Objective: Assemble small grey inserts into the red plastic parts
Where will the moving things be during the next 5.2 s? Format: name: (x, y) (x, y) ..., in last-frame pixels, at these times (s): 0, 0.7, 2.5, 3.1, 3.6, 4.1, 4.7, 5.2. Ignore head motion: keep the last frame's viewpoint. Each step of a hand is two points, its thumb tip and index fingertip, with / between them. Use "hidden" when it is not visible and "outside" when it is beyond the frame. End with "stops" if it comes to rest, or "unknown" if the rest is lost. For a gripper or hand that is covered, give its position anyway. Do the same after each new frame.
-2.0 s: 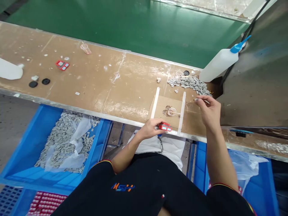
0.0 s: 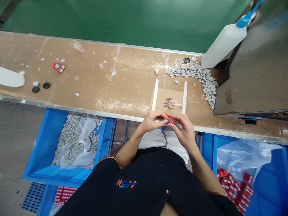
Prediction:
red plastic toy car body: hidden hidden hidden (186, 141) (169, 118) stops
thin wooden glue stick: (177, 105) (177, 105) (177, 105) (177, 105) (177, 104) (178, 103) (178, 104) (175, 114)
left hand: (168, 122)/(169, 121) (169, 125)/(171, 117) (173, 119)/(168, 115) (184, 140)/(192, 136) (171, 123)/(171, 116) stops
right hand: (169, 123)/(170, 117) (172, 122)/(171, 121) outside (191, 134)/(184, 136) (178, 104)/(175, 104) (180, 102)/(176, 103) (187, 102)/(182, 103) (181, 113)/(177, 113)

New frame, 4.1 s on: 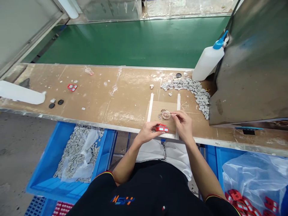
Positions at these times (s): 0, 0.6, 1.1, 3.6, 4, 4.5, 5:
red plastic toy car body: (162, 128) (162, 128) (162, 128) (166, 130) (172, 135) (170, 136) (168, 133)
thin wooden glue stick: (171, 114) (171, 115) (168, 125) (171, 116) stops
small grey insert: hidden hidden hidden hidden (183, 130) (173, 133) hidden
left hand: (165, 132)/(165, 127) (164, 132)/(165, 127) (163, 132)/(164, 127) (167, 133)/(167, 124) (173, 138)/(175, 129) (171, 138)/(172, 133) (170, 136)/(171, 132)
right hand: (172, 114)/(168, 114) (176, 113)/(174, 114) (171, 124)/(169, 124) (198, 110)/(192, 112) (185, 129)/(181, 129) (175, 132)/(174, 136) (173, 137)/(170, 134)

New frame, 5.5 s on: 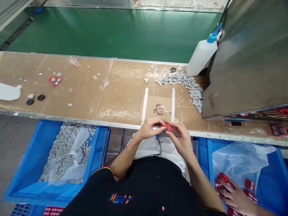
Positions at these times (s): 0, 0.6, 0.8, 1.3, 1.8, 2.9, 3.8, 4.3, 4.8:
red plastic toy car body: (168, 127) (165, 126) (167, 126) (163, 129) (246, 146) hidden hidden hidden hidden
left hand: (164, 129)/(165, 128) (165, 130)/(167, 123) (166, 132)/(167, 125) (165, 132)/(168, 127) (165, 132)/(168, 127) (168, 128)/(166, 125) (156, 124)/(158, 121) (158, 127)/(159, 121) (159, 126)/(160, 120)
right hand: (166, 131)/(167, 124) (166, 130)/(168, 125) (168, 130)/(169, 126) (167, 130)/(169, 134) (245, 148)/(241, 150) outside (169, 117)/(169, 114) (164, 108)/(161, 109) (169, 106)/(168, 107)

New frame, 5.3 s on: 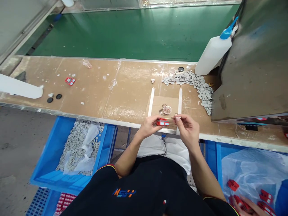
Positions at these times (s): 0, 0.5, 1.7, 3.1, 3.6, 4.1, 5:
thin wooden glue stick: (171, 118) (170, 120) (172, 112) stops
left hand: (165, 126)/(166, 121) (165, 126)/(166, 122) (163, 127)/(165, 122) (164, 129)/(166, 121) (163, 129)/(165, 126) (163, 129)/(163, 124) (162, 127)/(161, 127)
right hand: (176, 118)/(173, 118) (172, 120)/(169, 121) (178, 85)/(177, 83) (171, 123)/(168, 123) (167, 124)/(166, 129) (165, 130)/(162, 123) (162, 128)/(162, 125)

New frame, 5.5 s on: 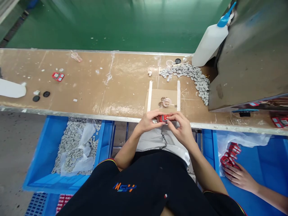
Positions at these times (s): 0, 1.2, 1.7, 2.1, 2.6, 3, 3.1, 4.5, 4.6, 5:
red plastic toy car body: (163, 118) outside hidden hidden hidden hidden hidden hidden hidden hidden
red plastic toy car body: hidden hidden hidden outside (192, 140) (163, 117) (164, 116) stops
thin wooden glue stick: (171, 104) (171, 104) (171, 104) (171, 104) (171, 104) (171, 104) (171, 104) (170, 110) stops
left hand: (165, 123)/(167, 116) (167, 121)/(165, 116) (164, 114)/(161, 113) (164, 116)/(162, 114) (184, 146)/(192, 133) (168, 122)/(167, 114) (167, 121)/(167, 114) (167, 116)/(168, 112) stops
right hand: (167, 121)/(167, 121) (280, 123)/(278, 123) outside outside (200, 143)/(187, 136) (174, 114)/(172, 111) (172, 110)/(173, 105) (175, 108)/(172, 110) (175, 108)/(171, 110) (174, 110)/(170, 112)

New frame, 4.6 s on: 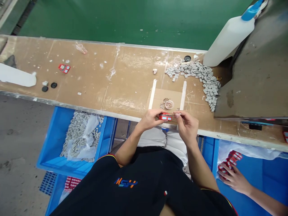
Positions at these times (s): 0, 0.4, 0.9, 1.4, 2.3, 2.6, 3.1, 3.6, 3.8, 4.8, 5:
red plastic toy car body: (165, 117) (165, 117) (166, 117) (164, 117) (164, 118) (164, 118) (165, 121) (164, 123) (163, 122) (166, 118) (165, 118)
thin wooden glue stick: (171, 113) (171, 115) (171, 114) (173, 103) (173, 107) stops
small grey insert: hidden hidden hidden hidden (177, 87) (177, 96) (177, 116) hidden hidden hidden hidden
left hand: (167, 120)/(169, 115) (166, 120)/(169, 115) (166, 120)/(170, 114) (166, 120)/(168, 116) (165, 121)/(167, 117) (165, 121)/(167, 117) (164, 124)/(168, 115) (166, 126)/(167, 121) (166, 125)/(165, 121) (164, 121)/(163, 120) (163, 121)/(163, 120)
right hand: (176, 114)/(172, 114) (175, 116)/(170, 117) (174, 115)/(169, 117) (175, 103)/(172, 105) (183, 85)/(177, 85) (178, 87)/(173, 89) (179, 114)/(178, 115) (169, 120)/(167, 122) (168, 120)/(166, 123) (164, 121)/(164, 115) (163, 121)/(163, 115)

